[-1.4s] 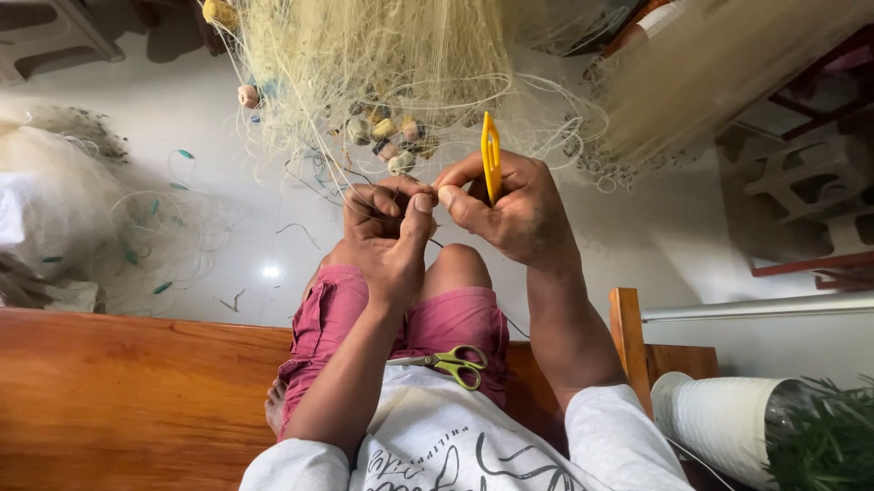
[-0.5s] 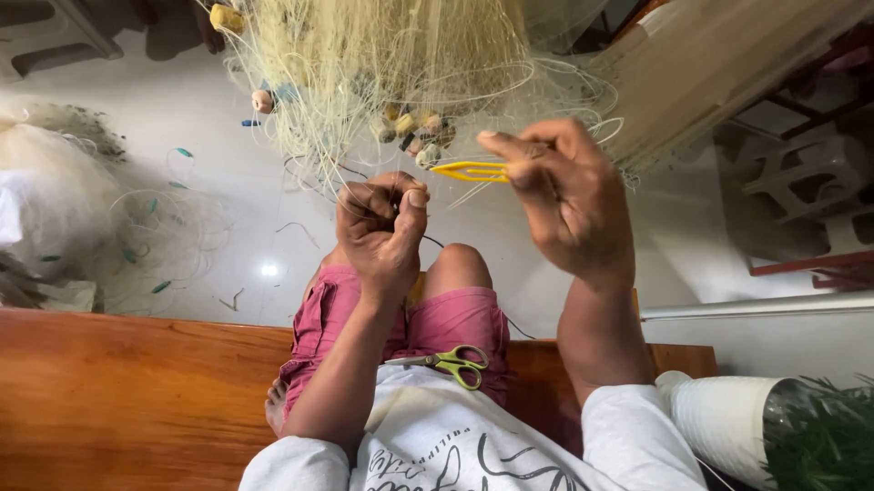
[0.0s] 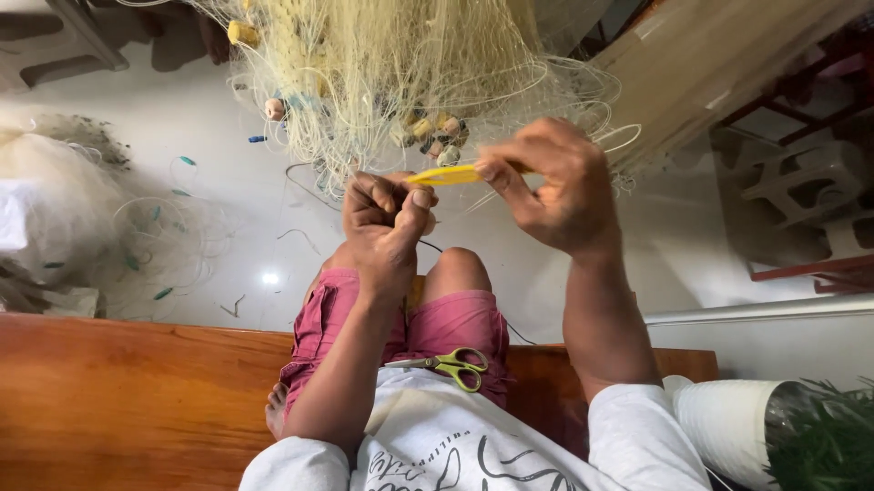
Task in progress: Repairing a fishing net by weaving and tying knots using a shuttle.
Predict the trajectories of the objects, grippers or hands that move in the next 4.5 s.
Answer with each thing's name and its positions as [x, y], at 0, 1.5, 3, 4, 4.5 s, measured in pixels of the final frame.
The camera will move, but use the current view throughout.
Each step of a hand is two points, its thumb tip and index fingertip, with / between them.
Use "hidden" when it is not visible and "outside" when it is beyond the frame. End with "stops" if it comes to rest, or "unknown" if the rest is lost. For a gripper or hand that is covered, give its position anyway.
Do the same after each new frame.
yellow netting shuttle: [462, 173] [562, 202] [612, 260] [479, 187] [483, 161]
small pink and grey net float: hidden hidden [433, 210] [440, 225] [429, 230]
pale yellow fishing net: [393, 71] [401, 70] [401, 79] [398, 87] [378, 85]
left hand: [424, 191]/[388, 210] [449, 178]/[414, 195] [431, 177]/[399, 195] [435, 187]/[407, 205] [414, 185]/[401, 201]
right hand: [478, 168]/[478, 153] [531, 216]/[535, 188] [600, 280]/[590, 272] [445, 206]/[456, 182] [455, 179]/[451, 181]

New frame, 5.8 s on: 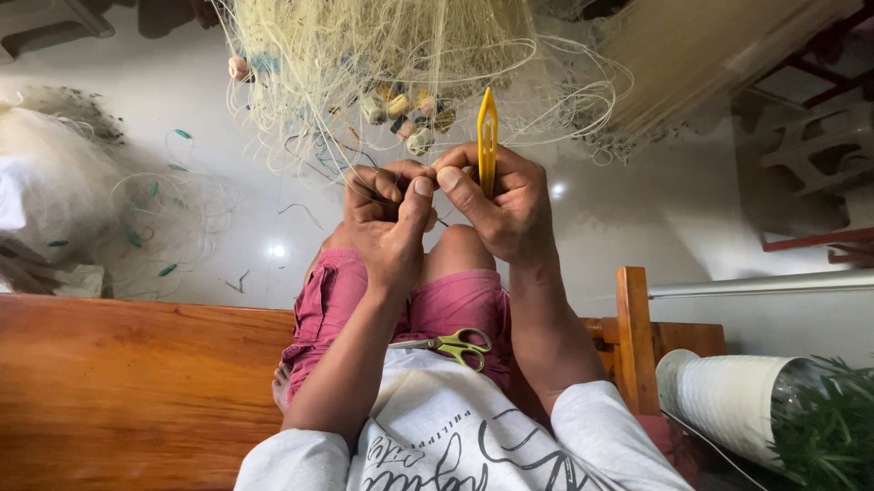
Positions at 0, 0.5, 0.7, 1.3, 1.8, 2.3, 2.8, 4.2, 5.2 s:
yellow netting shuttle: [488, 143] [489, 144] [487, 155] [470, 157] [469, 153] [419, 179] [468, 235] [561, 272] [526, 253]
small pink and grey net float: [429, 218] [428, 218] hidden hidden hidden hidden [449, 189] hidden [433, 200]
pale yellow fishing net: [382, 57] [385, 58] [383, 57] [380, 55] [369, 48] [378, 36] [389, 31] [386, 43] [380, 31]
left hand: [421, 179]/[394, 197] [422, 180]/[393, 201] [420, 173]/[390, 197] [421, 176]/[382, 197] [414, 174]/[379, 192] [457, 168]/[422, 180] [446, 152]/[410, 169] [442, 165]/[406, 182] [422, 160]/[402, 178]
right hand: [442, 169]/[436, 174] [445, 173]/[439, 175] [471, 188]/[459, 147] [496, 145]/[492, 134] [490, 142]/[491, 141] [446, 190]/[435, 153] [480, 253]/[471, 233] [542, 279]/[538, 265] [511, 258]/[505, 275]

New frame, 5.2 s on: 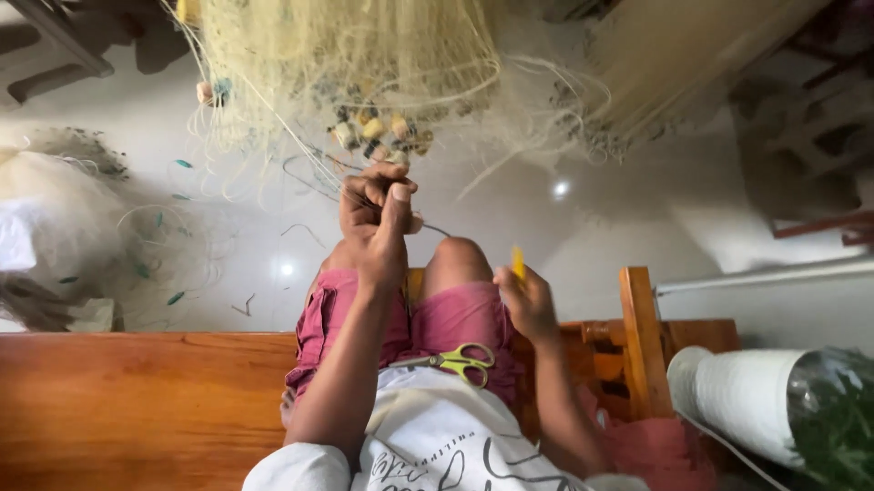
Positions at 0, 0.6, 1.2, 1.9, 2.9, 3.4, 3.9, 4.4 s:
yellow netting shuttle: [519, 265] [561, 451] [466, 164] [644, 270] [479, 339] [558, 432] [445, 160] [385, 194]
left hand: [400, 186]/[382, 204] [434, 193]/[412, 201] [378, 174]/[378, 195] [393, 169]/[397, 184] [423, 168]/[383, 193] [408, 183]/[380, 187] [352, 168]/[360, 191] [390, 172]/[395, 189]
right hand: [503, 270]/[500, 288] [530, 450]/[502, 406] [476, 159]/[482, 147] [578, 252]/[575, 243] [463, 347]/[471, 370] [536, 363]/[563, 372] [456, 157]/[463, 141] [402, 203]/[397, 167]

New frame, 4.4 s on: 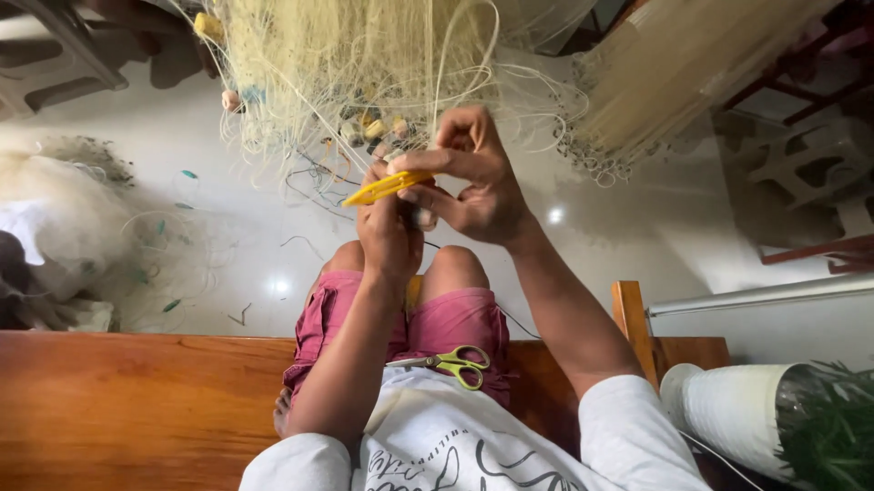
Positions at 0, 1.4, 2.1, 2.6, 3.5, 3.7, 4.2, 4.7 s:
yellow netting shuttle: [392, 185] [559, 295] [536, 206] [452, 227] [442, 186] [431, 199] [395, 232] [529, 224]
small pink and grey net float: [425, 218] [396, 215] [378, 235] [380, 233] [409, 247] [411, 249] [404, 227] [398, 208]
pale yellow fishing net: [362, 68] [363, 91] [341, 81] [349, 79] [367, 99] [358, 94] [351, 78] [352, 79]
left hand: [395, 173]/[399, 189] [366, 178]/[361, 189] [358, 210]/[348, 202] [348, 212]/[348, 205] [389, 227]/[379, 223] [389, 221]/[384, 216] [402, 200]/[397, 190] [370, 190]/[373, 186]
right hand: [407, 195]/[404, 161] [539, 294]/[536, 307] [489, 204]/[509, 162] [438, 220]/[434, 212] [444, 171]/[460, 163] [442, 180]/[453, 177] [404, 246]/[392, 227] [518, 246]/[522, 239]

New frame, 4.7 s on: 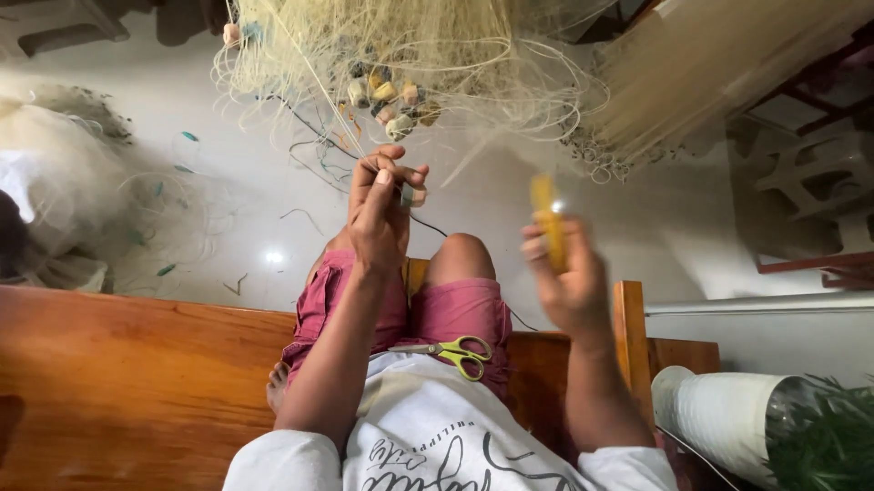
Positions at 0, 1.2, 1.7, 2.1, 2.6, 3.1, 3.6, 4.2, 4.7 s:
yellow netting shuttle: [549, 222] [437, 141] [415, 132] [666, 139] [506, 225] [623, 47] [592, 37] [558, 27] [500, 129]
small pink and grey net float: [412, 195] [397, 220] [406, 217] [403, 215] [402, 217] [399, 221] [402, 222] [392, 215] [384, 209]
pale yellow fishing net: [376, 52] [354, 63] [349, 61] [369, 65] [386, 74] [377, 79] [355, 80] [367, 75] [389, 58]
left hand: [385, 173]/[388, 170] [362, 181]/[379, 196] [372, 182]/[393, 186] [368, 184]/[385, 204] [368, 185]/[382, 202] [367, 193]/[381, 212] [378, 194]/[382, 208] [403, 193]/[374, 216] [352, 166]/[378, 183]
right hand: [536, 245]/[540, 237] [437, 132]/[457, 105] [435, 156]/[418, 125] [653, 157]/[617, 148] [498, 251]/[502, 256] [555, 51]/[536, 80] [503, 25]/[543, 74] outside/[527, 86] [519, 171]/[467, 137]

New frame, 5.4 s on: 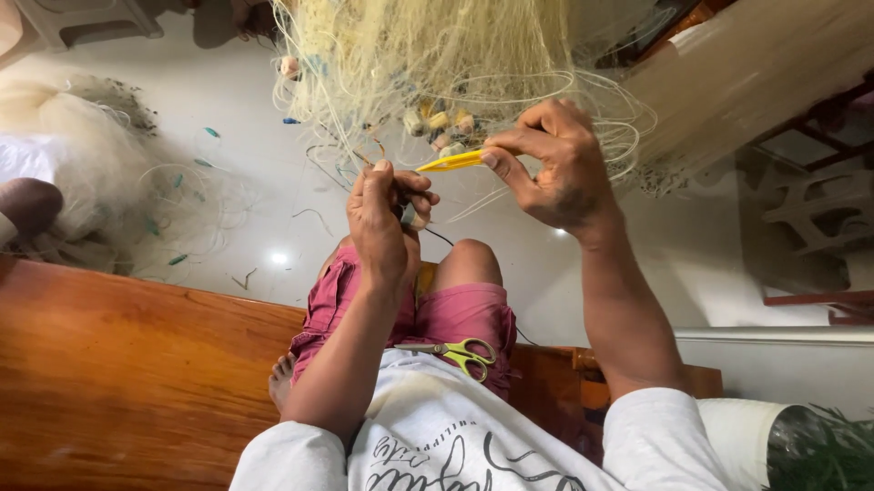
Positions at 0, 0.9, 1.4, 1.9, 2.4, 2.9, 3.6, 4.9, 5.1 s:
yellow netting shuttle: [464, 160] [605, 238] [513, 315] [592, 342] [505, 176] [464, 173] [547, 283] [574, 184] [542, 160]
small pink and grey net float: [414, 215] [439, 200] [436, 204] [433, 208] [431, 212] [466, 216] [454, 195] [480, 215] [476, 215]
pale yellow fishing net: [426, 63] [415, 68] [427, 83] [436, 81] [433, 71] [430, 58] [433, 70] [436, 54] [437, 53]
left hand: [384, 163]/[395, 184] [427, 166]/[430, 177] [455, 171]/[427, 188] [452, 179]/[423, 187] [403, 167]/[416, 189] [439, 169]/[443, 191] [441, 167]/[440, 181] [459, 170]/[478, 187] [451, 172]/[463, 190]
right hand: [488, 151]/[487, 144] [585, 259]/[586, 242] [495, 334]/[487, 358] [549, 341]/[549, 370] [528, 177]/[527, 153] [468, 195]/[480, 144] [534, 296]/[524, 293] [606, 184]/[606, 158] [561, 151]/[571, 137]

